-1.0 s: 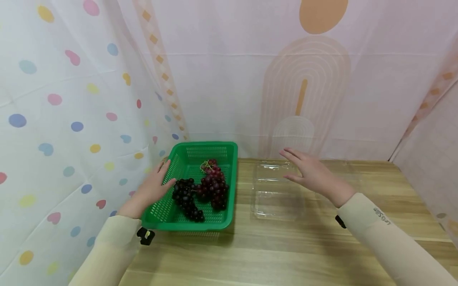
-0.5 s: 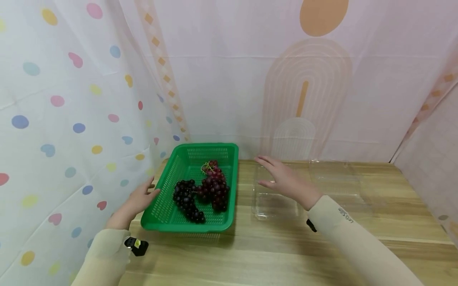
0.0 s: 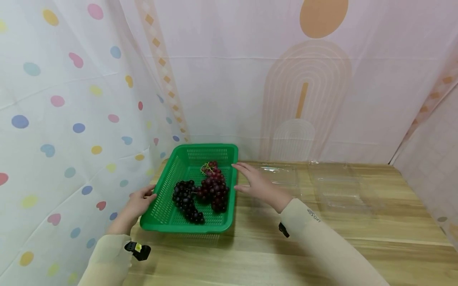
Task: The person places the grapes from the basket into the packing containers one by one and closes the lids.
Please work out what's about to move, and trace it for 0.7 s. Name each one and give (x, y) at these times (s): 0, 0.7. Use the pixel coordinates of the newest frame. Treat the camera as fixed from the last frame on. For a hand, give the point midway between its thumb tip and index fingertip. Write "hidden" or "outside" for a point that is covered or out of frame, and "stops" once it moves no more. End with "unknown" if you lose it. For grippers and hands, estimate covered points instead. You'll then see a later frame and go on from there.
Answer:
right hand: (222, 175) (197, 179)

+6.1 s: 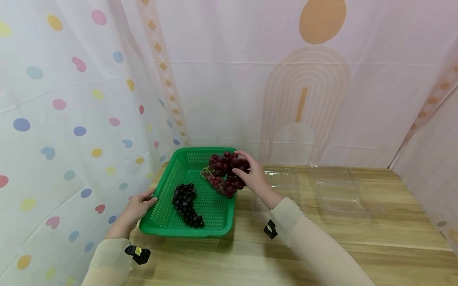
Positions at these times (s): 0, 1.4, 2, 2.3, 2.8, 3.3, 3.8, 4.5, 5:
large dark red grape bunch: (230, 170) (263, 174) (276, 179) (278, 185) (279, 193) (277, 199) (275, 204) (275, 204) (279, 204)
right hand: (223, 160) (254, 165) (267, 170) (268, 175) (268, 184) (263, 190) (262, 195) (261, 196) (275, 199)

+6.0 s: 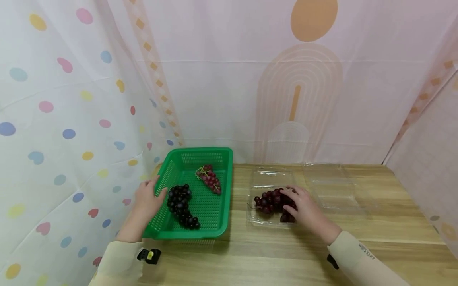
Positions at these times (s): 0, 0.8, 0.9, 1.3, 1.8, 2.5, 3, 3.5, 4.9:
left hand: (154, 181) (233, 180) (240, 183) (245, 190) (239, 200) stops
right hand: (271, 197) (281, 173) (281, 172) (282, 175) (280, 178) (282, 173) (283, 162) (284, 156) (290, 179)

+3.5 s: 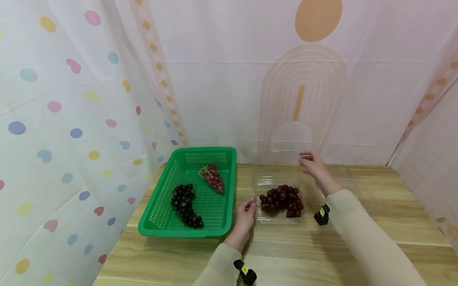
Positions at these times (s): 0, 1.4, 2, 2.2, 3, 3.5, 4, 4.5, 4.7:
right hand: (287, 156) (293, 179) (294, 195) (294, 200) (293, 214) (292, 218) stops

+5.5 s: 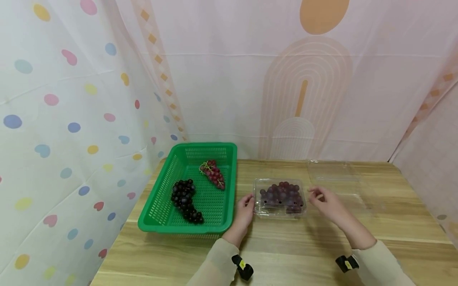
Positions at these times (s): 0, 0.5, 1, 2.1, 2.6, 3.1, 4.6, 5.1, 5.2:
large dark red grape bunch: (283, 195) (283, 195) (283, 196) (281, 194) (281, 193) (282, 193) (281, 184) stops
clear plastic clamshell container: (280, 198) (280, 198) (280, 198) (278, 196) (279, 194) (279, 194) (278, 186) stops
left hand: (243, 196) (243, 196) (243, 195) (246, 209) (246, 206) (246, 205) (249, 197) (267, 212) (269, 213)
right hand: (296, 195) (294, 184) (291, 183) (291, 185) (291, 184) (293, 187) (291, 178) stops

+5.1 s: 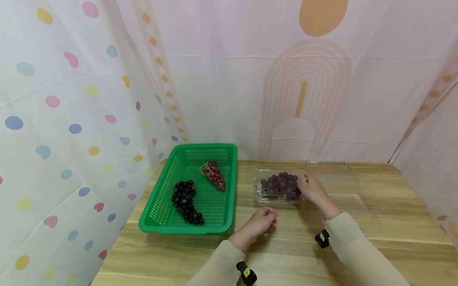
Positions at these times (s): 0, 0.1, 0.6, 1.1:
left hand: (267, 213) (269, 214) (255, 204) unknown

